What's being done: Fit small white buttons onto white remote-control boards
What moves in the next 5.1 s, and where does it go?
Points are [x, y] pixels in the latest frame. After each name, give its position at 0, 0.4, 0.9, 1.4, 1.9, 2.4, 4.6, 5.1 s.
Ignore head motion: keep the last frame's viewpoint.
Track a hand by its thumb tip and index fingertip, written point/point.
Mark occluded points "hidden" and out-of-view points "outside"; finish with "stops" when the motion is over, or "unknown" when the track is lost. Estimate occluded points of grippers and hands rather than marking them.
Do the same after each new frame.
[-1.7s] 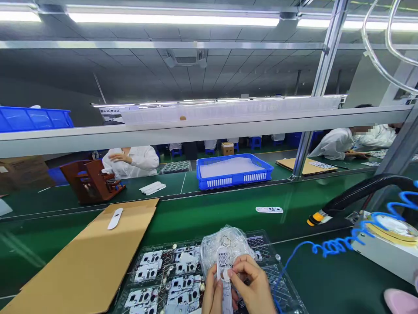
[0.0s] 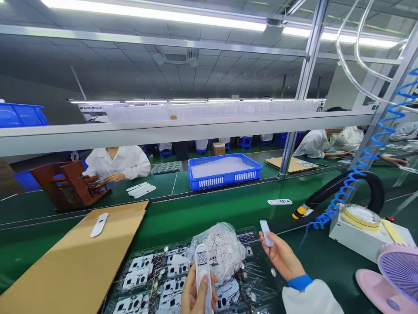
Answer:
white remote-control shell: [203, 277] [202, 286] [211, 281] [220, 277] [221, 273] [225, 272] [270, 212] [270, 212]
white remote-control shell: hidden hidden hidden hidden hidden hidden outside [219, 278]
small white round button: hidden hidden hidden hidden hidden hidden [225, 255] [223, 275]
white circuit board with black components: [266, 233] [287, 226] [222, 267] [221, 262] [222, 263] [226, 265] [269, 210] [269, 210]
left hand: [209, 272]/[202, 264] [216, 277]/[208, 262] [218, 291]/[213, 262] [222, 299]/[218, 264] [223, 288]/[218, 266] [225, 291]/[222, 266] outside [222, 279]/[221, 276]
right hand: [266, 235]/[265, 232] [285, 219]/[284, 220] [229, 257]/[228, 255] [226, 263]/[228, 254] [226, 262]/[231, 251] [227, 262]/[229, 268] [226, 255]/[226, 252] [224, 274]/[224, 272]

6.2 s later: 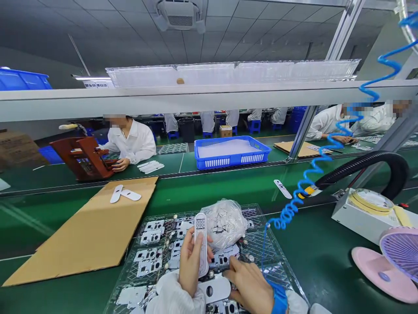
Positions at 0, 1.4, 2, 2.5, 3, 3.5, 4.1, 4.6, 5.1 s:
white remote-control shell: hidden hidden [215, 231] [230, 223] [236, 214] [237, 209] [243, 184] [268, 184] [268, 184]
white circuit board with black components: [223, 259] [290, 205] [227, 234] [227, 230] [230, 228] [229, 217] [242, 183] [267, 182] [267, 182]
left hand: [204, 235]/[202, 231] [208, 235]/[208, 230] [219, 249]/[212, 231] [224, 258]/[220, 234] [222, 249]/[221, 236] [219, 246]/[216, 233] [212, 242]/[211, 231] [225, 284]/[221, 278] [232, 295]/[230, 294]
right hand: [235, 294]/[229, 284] [284, 197]/[284, 198] [230, 230]/[228, 227] [227, 235]/[227, 227] [228, 234]/[230, 237] [226, 243]/[227, 238] [244, 193]/[247, 202] [221, 221]/[220, 224] unknown

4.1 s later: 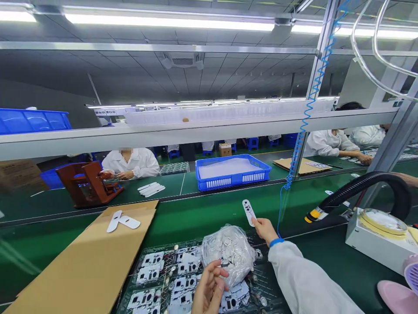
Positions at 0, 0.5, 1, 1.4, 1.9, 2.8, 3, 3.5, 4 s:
white remote-control shell: [250, 212] [274, 220] stops
small white round button: hidden hidden hidden hidden [226, 257] [226, 276] [225, 280] [224, 278] hidden
white circuit board with black components: [248, 209] [273, 217] stops
left hand: [220, 279]/[218, 264] outside outside [212, 272]/[215, 272] [210, 276]/[211, 273] [226, 281]/[218, 277] [224, 280]/[221, 280] [227, 283]/[221, 279] unknown
right hand: [250, 216]/[254, 227] [228, 251]/[228, 255] unknown

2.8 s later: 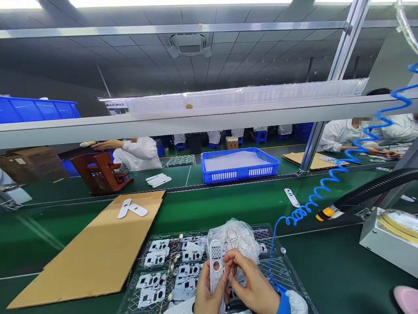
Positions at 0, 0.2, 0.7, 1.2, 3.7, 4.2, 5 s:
white remote-control shell: [217, 274] [216, 277] [219, 278] hidden [220, 283] [230, 288] [233, 288]
right hand: [233, 279]/[226, 264] [232, 276]/[226, 260] [231, 267]/[225, 267] [231, 271]/[229, 269] [240, 271]/[241, 260] [237, 266]/[239, 258] [239, 263]/[239, 268]

